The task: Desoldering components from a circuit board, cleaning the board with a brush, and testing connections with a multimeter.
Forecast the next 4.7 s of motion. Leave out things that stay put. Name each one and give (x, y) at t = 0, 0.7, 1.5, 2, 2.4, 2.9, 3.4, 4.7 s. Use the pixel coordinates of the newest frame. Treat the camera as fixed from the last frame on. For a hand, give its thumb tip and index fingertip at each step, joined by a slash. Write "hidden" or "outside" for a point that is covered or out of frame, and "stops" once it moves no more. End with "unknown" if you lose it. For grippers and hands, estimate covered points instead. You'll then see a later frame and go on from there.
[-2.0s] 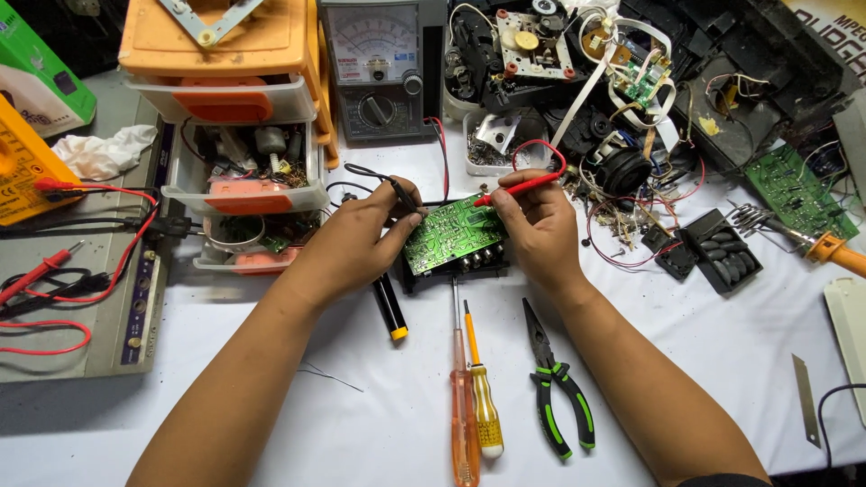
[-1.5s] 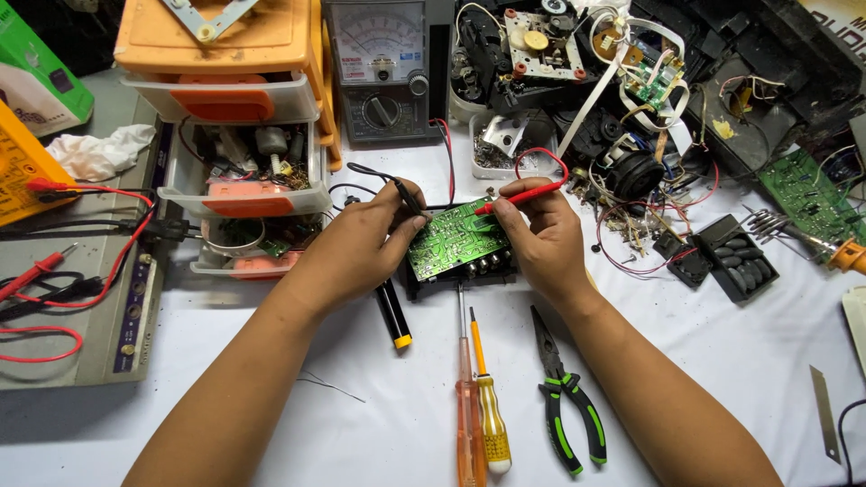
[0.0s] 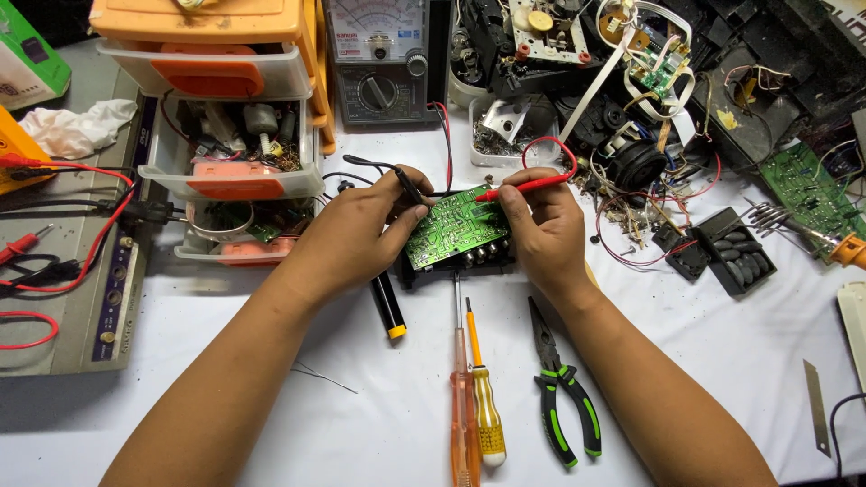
left hand: (422, 212)/(423, 195) (406, 199)/(411, 194) (407, 199)/(410, 196) (401, 201)/(404, 200) (405, 204)/(406, 197) stops
right hand: (507, 189)/(507, 186) (500, 187)/(500, 187) (497, 192)/(499, 190) (500, 193)/(502, 191) (501, 192)/(501, 189) (501, 192)/(502, 189) (499, 195)/(502, 193) (491, 198)/(495, 195)

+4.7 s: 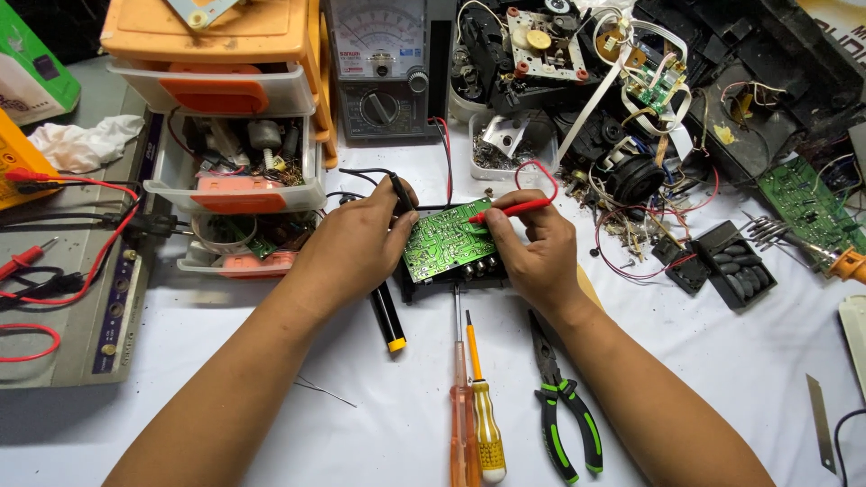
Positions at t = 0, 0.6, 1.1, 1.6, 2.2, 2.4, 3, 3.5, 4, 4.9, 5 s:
red multimeter probe: (511, 210) (510, 210) (510, 211) (505, 212) (504, 214) (503, 216) (510, 215) (507, 216) (498, 227) (503, 211) (503, 211)
right hand: (492, 211)/(496, 209) (489, 210)/(493, 208) (491, 211)/(497, 209) (484, 213)/(491, 212) (479, 213)/(486, 212) (480, 213)/(488, 213) (480, 213)/(489, 212) (478, 216)/(486, 216) (467, 229)/(478, 225) (475, 211)/(483, 208) (475, 211)/(482, 209)

